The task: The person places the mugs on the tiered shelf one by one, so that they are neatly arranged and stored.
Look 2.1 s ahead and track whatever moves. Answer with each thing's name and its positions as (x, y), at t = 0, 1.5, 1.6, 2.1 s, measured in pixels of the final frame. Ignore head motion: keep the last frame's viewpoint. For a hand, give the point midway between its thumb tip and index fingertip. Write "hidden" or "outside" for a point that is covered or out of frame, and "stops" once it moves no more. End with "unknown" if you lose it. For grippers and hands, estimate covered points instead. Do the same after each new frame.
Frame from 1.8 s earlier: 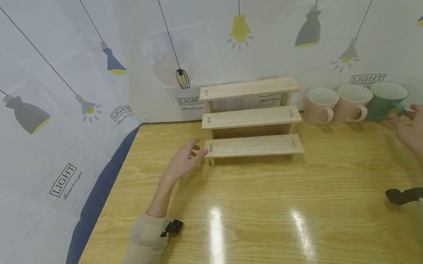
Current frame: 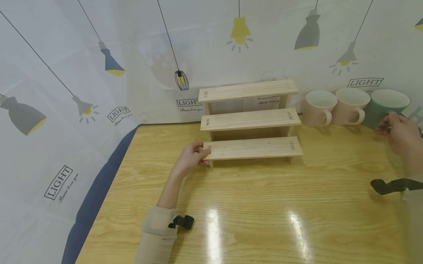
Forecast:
green mug: (385, 109) (355, 62) (346, 61) (303, 62)
right hand: (375, 116) (373, 76) (367, 74) (329, 67)

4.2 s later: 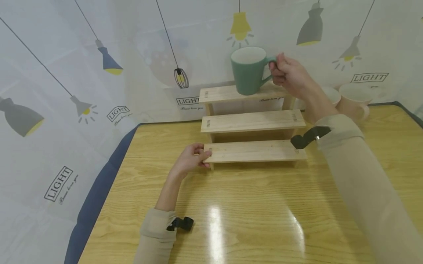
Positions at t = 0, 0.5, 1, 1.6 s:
right hand: (274, 65) (270, 66) (271, 63) (283, 63)

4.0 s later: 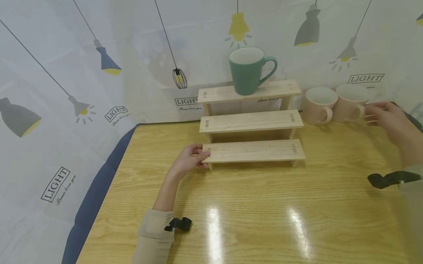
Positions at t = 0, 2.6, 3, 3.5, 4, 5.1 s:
pink mug: (349, 103) (368, 85) (364, 78) (346, 78) (314, 89) (259, 107)
right hand: (356, 107) (380, 94) (382, 82) (374, 88) (330, 88) (282, 107)

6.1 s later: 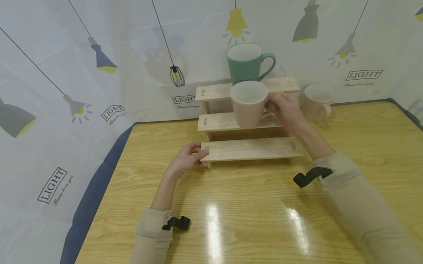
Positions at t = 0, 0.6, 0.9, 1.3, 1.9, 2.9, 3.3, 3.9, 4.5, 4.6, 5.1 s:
right hand: (272, 103) (269, 102) (269, 101) (270, 97) (289, 92) (335, 102) (327, 108) (312, 111) (316, 111) (317, 111) (325, 111)

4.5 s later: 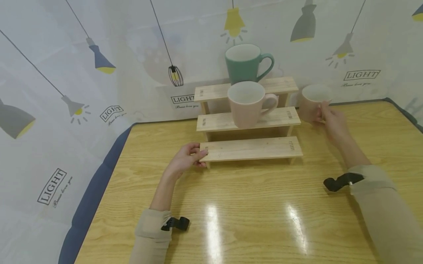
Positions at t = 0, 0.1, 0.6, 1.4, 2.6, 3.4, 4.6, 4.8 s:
pink mug: (314, 103) (314, 103) (316, 106) (328, 96) (320, 107) (296, 131) (252, 144) (251, 143)
right hand: (314, 110) (316, 111) (323, 110) (339, 106) (338, 120) (312, 134) (272, 145) (270, 144)

